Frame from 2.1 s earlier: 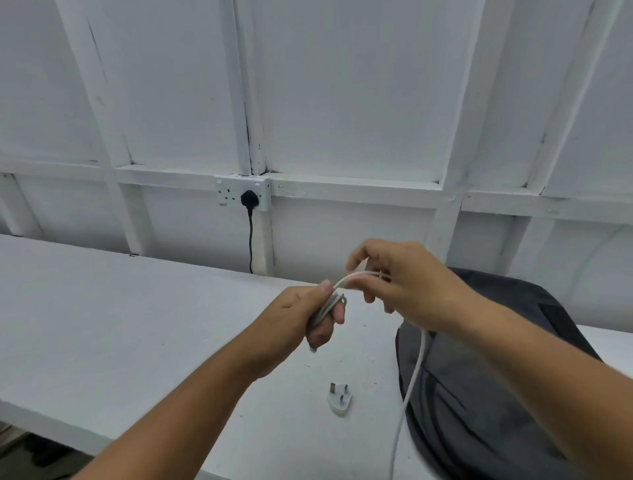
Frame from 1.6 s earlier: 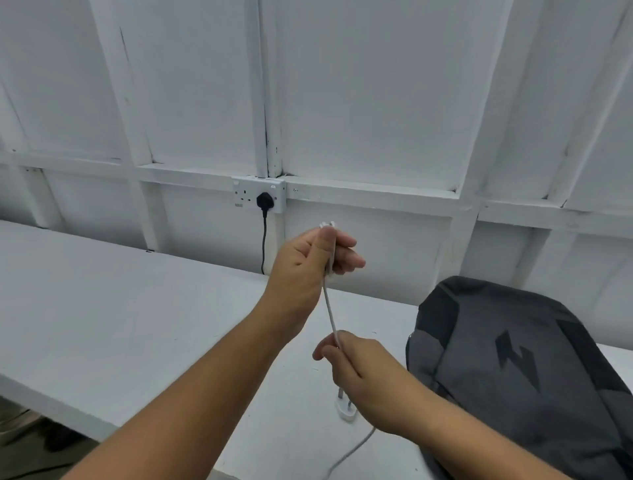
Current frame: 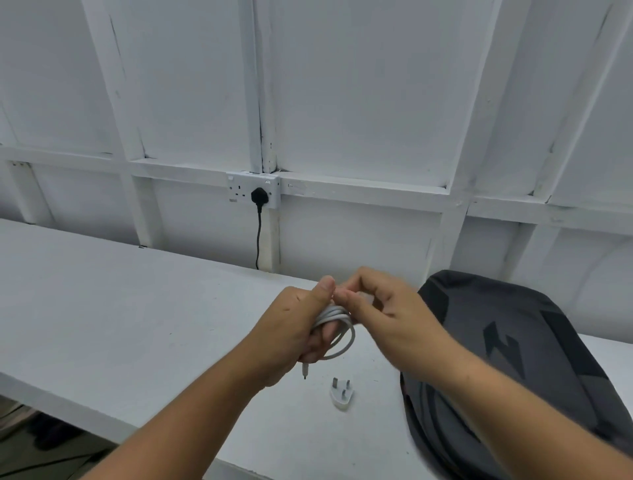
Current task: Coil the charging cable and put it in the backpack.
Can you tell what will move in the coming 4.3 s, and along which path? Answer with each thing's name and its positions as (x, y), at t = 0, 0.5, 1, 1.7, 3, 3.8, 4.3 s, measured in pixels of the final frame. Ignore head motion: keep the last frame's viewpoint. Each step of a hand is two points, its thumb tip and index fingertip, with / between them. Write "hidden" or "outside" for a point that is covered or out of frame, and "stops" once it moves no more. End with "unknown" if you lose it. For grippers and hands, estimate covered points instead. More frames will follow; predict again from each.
white charging cable: (335, 327) (335, 324) (341, 313) (329, 331) (344, 315) (354, 318) (350, 325)
left hand: (334, 274)/(326, 338) (329, 287)/(337, 311) (335, 276)/(336, 300) (323, 295)/(327, 319) (338, 319)/(350, 313) (364, 310)/(359, 335) (325, 308)/(348, 312)
right hand: (335, 289)/(340, 307) (343, 281)/(333, 296) (352, 280)/(324, 297) (347, 310)/(345, 301) (364, 292)/(346, 287) (369, 295)/(355, 285) (372, 307)/(352, 301)

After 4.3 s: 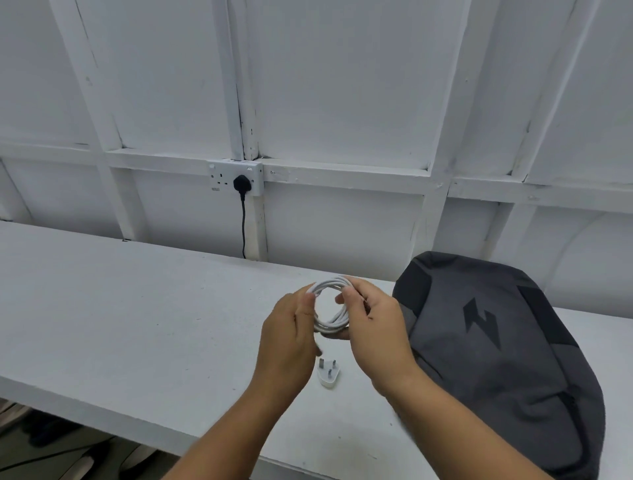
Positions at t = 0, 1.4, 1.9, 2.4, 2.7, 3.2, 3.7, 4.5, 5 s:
white charging cable: (329, 305) (321, 318) (322, 317) (314, 318) (313, 314) (290, 352) (283, 360) (290, 369) (286, 363)
white three-pin plug adapter: (328, 374) (328, 374) (328, 374) (328, 374) (328, 374) (328, 374) (340, 337) (288, 351) (285, 364)
left hand: (304, 289)/(327, 292) (318, 318)/(340, 307) (318, 308)/(336, 300) (307, 286)/(334, 285) (302, 279)/(336, 280) (279, 326)/(303, 328) (272, 334)/(296, 337) (290, 328)/(315, 332) (296, 340)/(311, 338)
right hand: (352, 287)/(331, 282) (323, 306)/(320, 298) (336, 295)/(323, 291) (331, 300)/(316, 276) (327, 301)/(327, 268) (330, 372)/(331, 347) (328, 347)/(339, 322) (305, 359)/(285, 328) (308, 370)/(289, 324)

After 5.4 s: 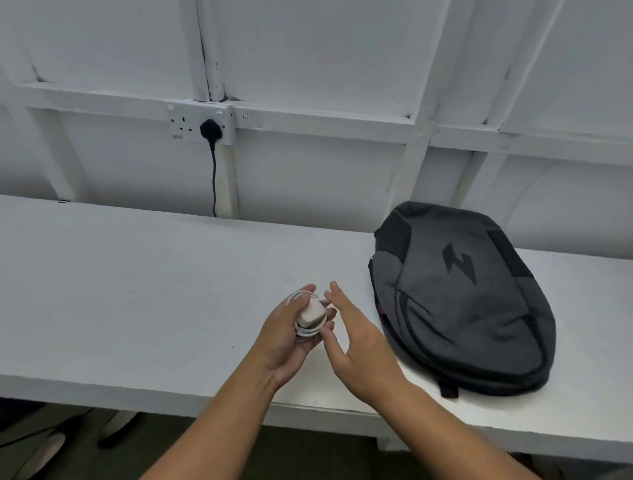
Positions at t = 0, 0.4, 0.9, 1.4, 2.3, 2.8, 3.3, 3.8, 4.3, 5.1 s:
white charging cable: (309, 320) (350, 329) (496, 357) (485, 311) (471, 290) hidden hidden hidden hidden hidden
white three-pin plug adapter: (311, 313) (373, 327) (578, 360) (551, 312) hidden hidden hidden hidden hidden hidden
dark grey backpack: (461, 295) (461, 295) (461, 295) (466, 289) (471, 295) (473, 292) (474, 299) (474, 299) (456, 301) (464, 296)
left hand: (310, 297)/(318, 290) (351, 305)/(358, 297) (498, 334)/(498, 322) (487, 292)/(489, 295) (464, 276)/(442, 267) (464, 336)/(481, 342) (429, 352)/(430, 349) (374, 281)/(378, 275) (374, 266)/(376, 270) (405, 362)/(400, 367)
right hand: (323, 329)/(326, 286) (368, 340)/(361, 305) (523, 373)/(498, 352) (560, 219)/(540, 223) (558, 240)/(545, 246) (554, 315)/(536, 305) (527, 386)/(512, 361) (502, 288)/(494, 265) (448, 304)/(434, 263) (444, 303)/(431, 263)

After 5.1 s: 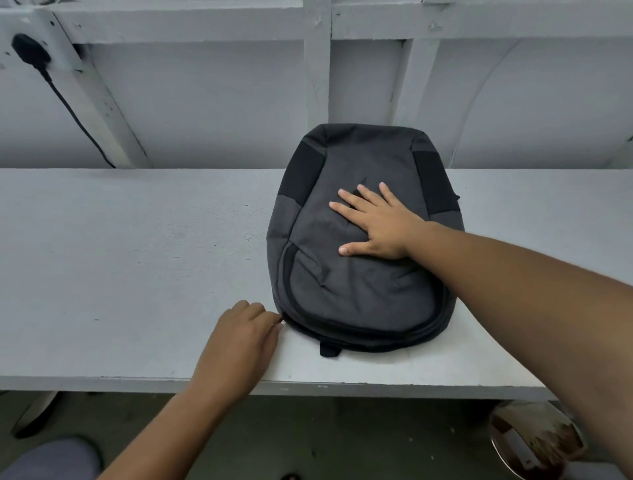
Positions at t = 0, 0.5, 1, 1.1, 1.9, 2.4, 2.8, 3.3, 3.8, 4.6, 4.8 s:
dark grey backpack: (363, 238) (371, 241) (369, 241) (371, 242) (369, 240) (349, 236) (323, 240) (314, 240) (314, 239) (319, 233) (323, 233)
left hand: (275, 322)/(276, 326) (368, 385)/(362, 354) (349, 369)/(356, 343) (352, 362)/(355, 329) (334, 364)/(349, 324) (287, 326)/(294, 317) (204, 307)/(215, 295) (239, 281)/(199, 262) (200, 263)/(196, 221) (192, 255)/(171, 263) (236, 307)/(220, 312)
right hand: (341, 248)/(334, 200) (374, 304)/(373, 300) (353, 366)/(368, 357) (358, 363)/(372, 363) (365, 365)/(372, 370) (410, 340)/(421, 353) (374, 343)/(384, 354) (338, 327)/(352, 344) (378, 311)/(389, 327) (439, 217)/(456, 224) (430, 184)/(461, 173)

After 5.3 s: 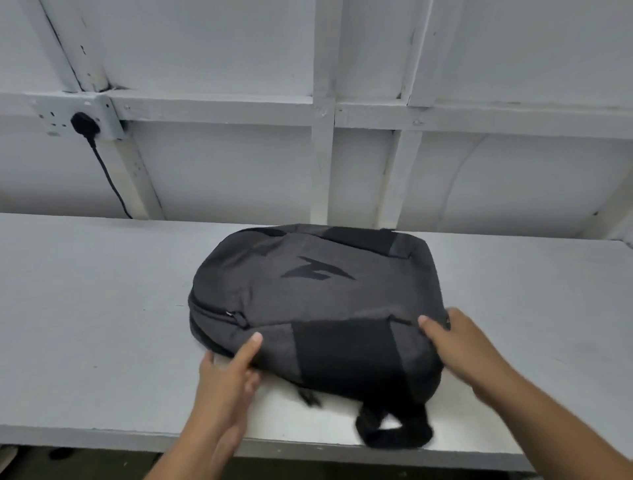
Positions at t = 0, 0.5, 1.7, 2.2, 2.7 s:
dark grey backpack: (318, 309) (324, 340) (364, 184) stops
left hand: (263, 337)/(223, 337) (247, 323)/(235, 332) (313, 215)/(288, 193) (317, 203)/(292, 209) (312, 202)/(288, 208)
right hand: (417, 315)/(425, 320) (416, 305)/(433, 299) (413, 239)/(434, 214) (415, 224)/(435, 218) (409, 223)/(434, 221)

